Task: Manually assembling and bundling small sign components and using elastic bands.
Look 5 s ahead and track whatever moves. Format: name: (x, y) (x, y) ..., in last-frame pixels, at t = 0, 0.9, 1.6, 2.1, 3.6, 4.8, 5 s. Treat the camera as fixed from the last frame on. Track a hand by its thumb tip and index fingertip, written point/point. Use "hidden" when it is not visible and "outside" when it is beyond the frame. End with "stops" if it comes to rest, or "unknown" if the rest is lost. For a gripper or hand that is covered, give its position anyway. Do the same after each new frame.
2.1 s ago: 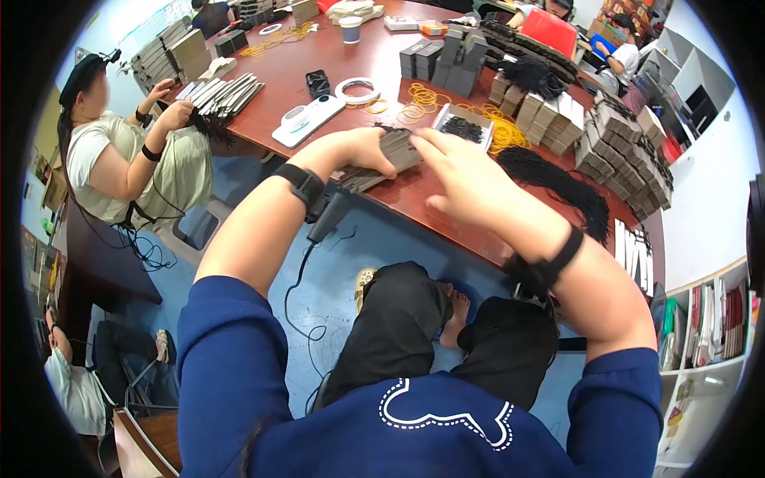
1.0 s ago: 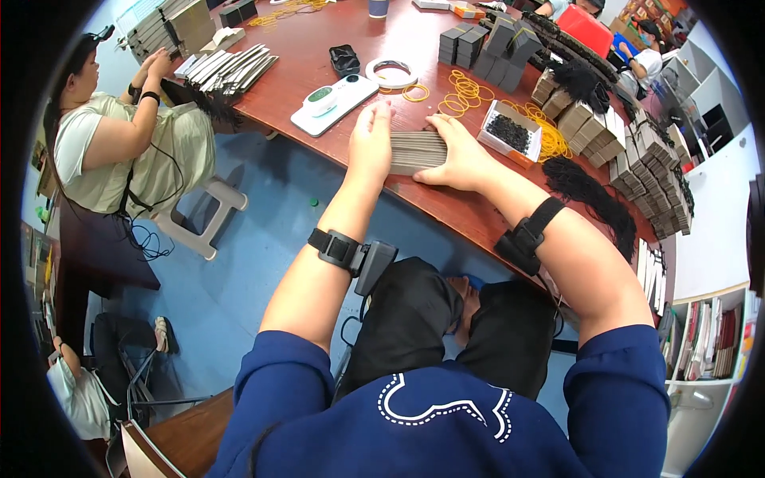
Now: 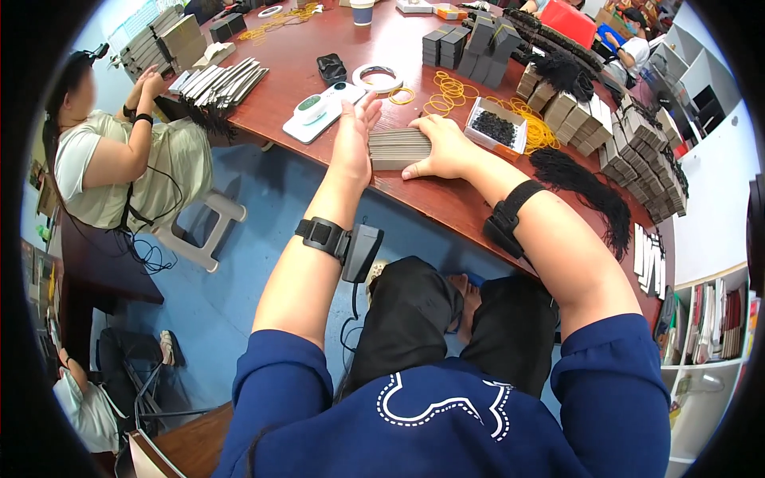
stack of gray tags with black cords: (398, 148) (405, 120) (411, 117) (425, 123) (496, 156) stops
bunch of pale gray tags with black cords: (649, 259) (649, 259) (649, 259) (649, 259) (609, 290) (604, 292) (609, 297)
left hand: (357, 99)/(376, 95) (411, 131)/(394, 98) (403, 137)/(376, 99) (415, 144)/(389, 94) (636, 292)/(637, 288) (631, 283)/(631, 286) (636, 290)/(633, 293)
right hand: (406, 177)/(412, 122) (586, 274)/(602, 196) (566, 373)/(583, 330) (567, 389)/(577, 363) (638, 284)/(648, 284) (637, 304)/(636, 309) (651, 282)/(659, 286)

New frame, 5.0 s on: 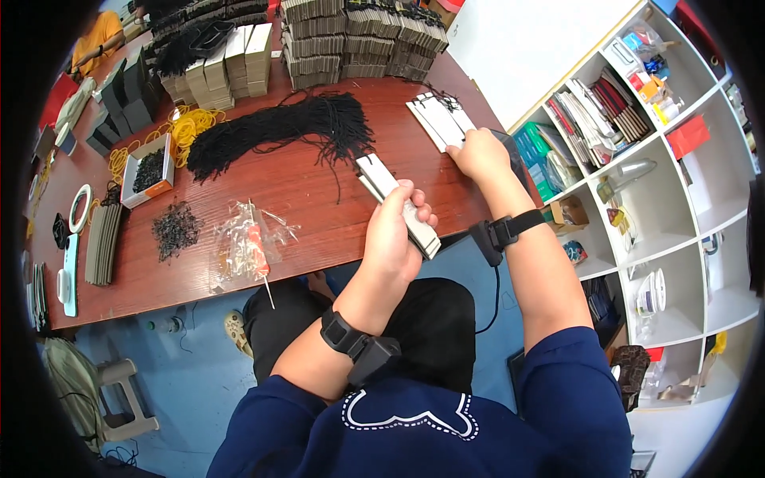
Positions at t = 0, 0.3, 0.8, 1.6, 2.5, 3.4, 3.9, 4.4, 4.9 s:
bunch of pale gray tags with black cords: (397, 204) (397, 201) (394, 204) (393, 204) (397, 204) (401, 204) (403, 201) (407, 206) (414, 207)
left hand: (404, 182)/(404, 188) (402, 178)/(411, 174) (401, 182)/(399, 184) (405, 188)/(397, 180) (405, 178)/(405, 183) (410, 178)/(404, 181) (410, 181)/(404, 177) (418, 181)/(411, 181) (427, 184)/(420, 183)
right hand: (448, 144)/(467, 139) (447, 166)/(461, 164) (430, 157)/(451, 147) (436, 144)/(454, 141) (446, 160)/(468, 155) (462, 153)/(478, 151) (436, 155)/(446, 161) (465, 106)/(475, 118) (459, 137)/(476, 140)

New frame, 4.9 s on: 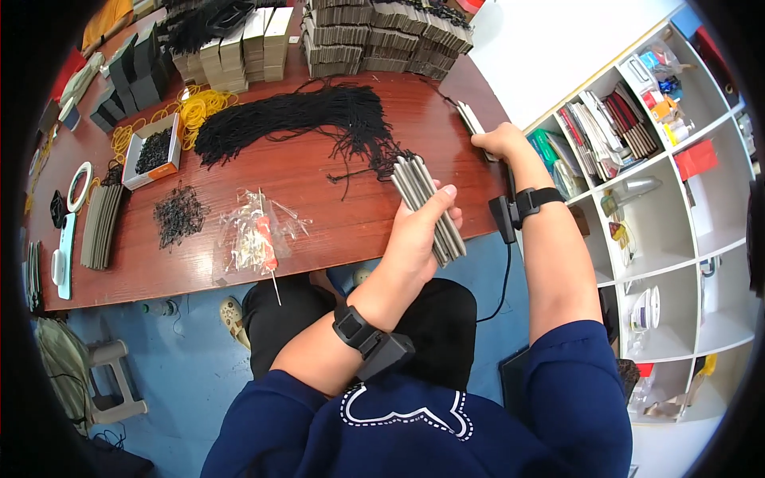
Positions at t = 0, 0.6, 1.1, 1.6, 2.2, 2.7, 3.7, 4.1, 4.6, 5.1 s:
bunch of pale gray tags with black cords: (428, 209) (433, 208) (433, 264) (426, 187) (423, 194) (403, 187) (426, 186) (431, 188) (435, 189) (453, 198)
left hand: (448, 189)/(439, 187) (457, 206)/(449, 206) (469, 282)/(453, 262) (444, 205)/(436, 188) (424, 204)/(406, 166) (379, 150)/(374, 133) (425, 195)/(417, 164) (430, 211)/(422, 168) (424, 206)/(419, 167) (429, 219)/(459, 164)
right hand: (476, 142)/(492, 146) (447, 237)/(439, 232) (467, 239)/(468, 216) (524, 205)/(554, 172) (438, 210)/(448, 184) (426, 186)/(428, 160) (456, 176)/(450, 151) (504, 164)/(461, 146) (444, 215)/(457, 152) (500, 219)/(496, 238)

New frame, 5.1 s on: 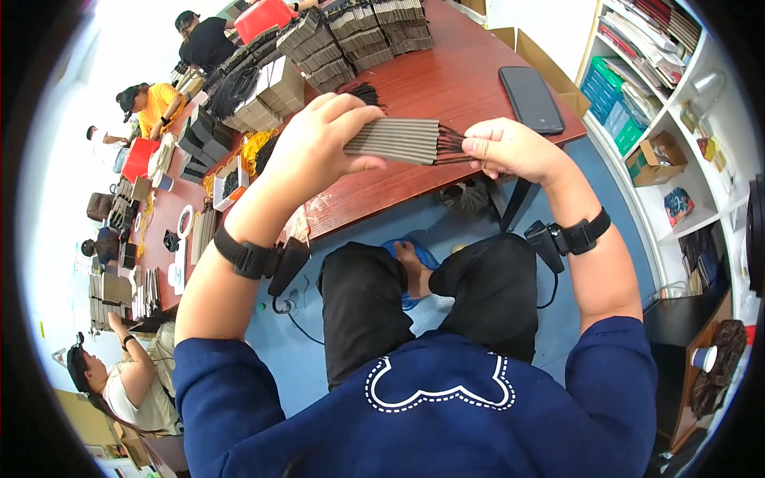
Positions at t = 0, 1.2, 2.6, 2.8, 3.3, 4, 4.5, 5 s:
stack of gray tags with black cords: (204, 233) (204, 233) (211, 241) (214, 239) (206, 240) (214, 252) (218, 250) (220, 247)
bunch of pale gray tags with black cords: (392, 140) (346, 206) (217, 260) (217, 259) (213, 250) (216, 262) (219, 259) (222, 258)
left hand: (378, 163)/(376, 112) (348, 233)/(319, 183) (209, 256)/(201, 243) (211, 252)/(203, 241) (221, 267)/(194, 245) (226, 272)/(201, 246) (228, 273)/(201, 243) (231, 270)/(207, 241)
right hand: (464, 143)/(477, 164) (365, 214)/(340, 184) (221, 252)/(209, 245) (220, 253)/(207, 244) (218, 248)/(204, 238) (210, 270)/(197, 239) (229, 271)/(196, 238) (233, 271)/(199, 235)

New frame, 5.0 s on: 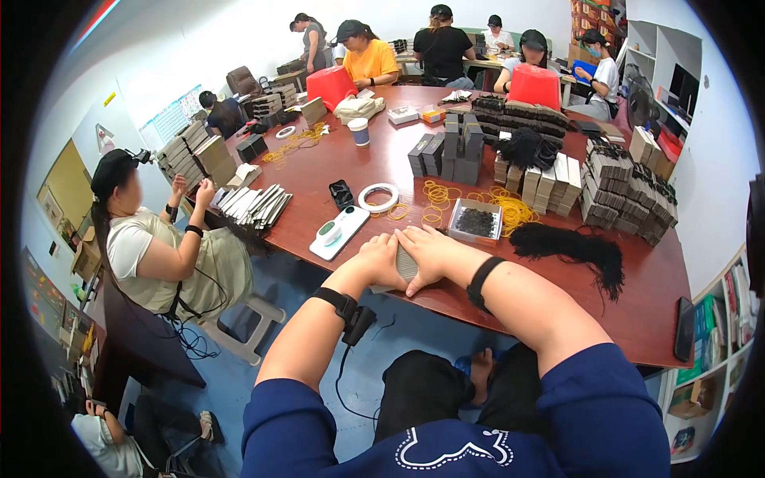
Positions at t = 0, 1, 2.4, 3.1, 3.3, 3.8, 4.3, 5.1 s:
stack of gray tags with black cords: (403, 256) (417, 278) (412, 234) (409, 238) (415, 236) (405, 237) (407, 252) (413, 246)
bunch of pale gray tags with black cords: (406, 271) (430, 290) (423, 269) (418, 274) (424, 271) (424, 266) (426, 275) (428, 275)
yellow rubber band: hidden hidden (515, 209) (517, 169) (525, 169) (448, 184) (417, 233) (421, 228)
left hand: (407, 290)/(395, 239) (443, 280)/(423, 245) (438, 284)/(400, 236) (433, 280)/(397, 235) (436, 280)/(400, 234) (440, 281)/(401, 232) (447, 280)/(410, 236) (413, 256)/(396, 215)
right hand: (413, 294)/(400, 230) (366, 261)/(389, 247) (517, 210)/(520, 203) (521, 165)/(523, 167) (525, 158)/(527, 163) (440, 200)/(429, 171) (444, 284)/(386, 241) (431, 270)/(404, 239)

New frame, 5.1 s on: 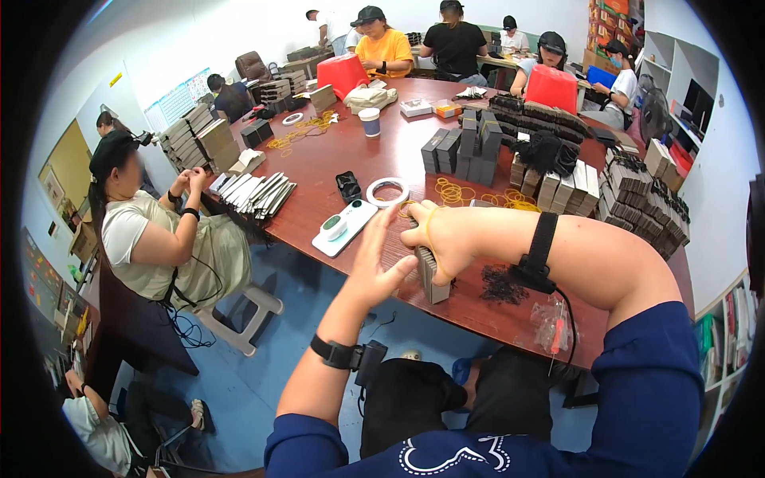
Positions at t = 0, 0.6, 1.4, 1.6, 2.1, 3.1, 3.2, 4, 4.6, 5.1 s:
stack of gray tags with black cords: (426, 257) (420, 261) (423, 255) (420, 259) (426, 256) (420, 270) (421, 269) (420, 243) (396, 252) (406, 224)
bunch of pale gray tags with black cords: (435, 284) (425, 288) (429, 283) (426, 285) (432, 284) (424, 283) (423, 282) (417, 274) (398, 280) (422, 267)
yellow rubber band: (430, 233) (423, 228) (419, 213) (422, 223) (452, 310) (387, 280) (386, 277) (423, 223) (403, 237) (420, 239)
left hand: (421, 264)/(405, 218) (412, 251)/(405, 236) (429, 199)/(435, 185) (414, 220)/(407, 225) (449, 360)/(434, 359) (418, 295)/(373, 239) (419, 292)/(374, 237) (411, 264)/(408, 228) (406, 259)/(406, 217) (406, 253)/(403, 238)
right hand: (439, 279)/(411, 244) (440, 283)/(410, 258) (442, 279)/(416, 241) (443, 281)/(414, 241) (446, 279)/(420, 237) (388, 271)/(408, 225) (386, 268)/(410, 225) (421, 221)/(423, 226) (419, 250)/(406, 246) (447, 243)/(435, 246)

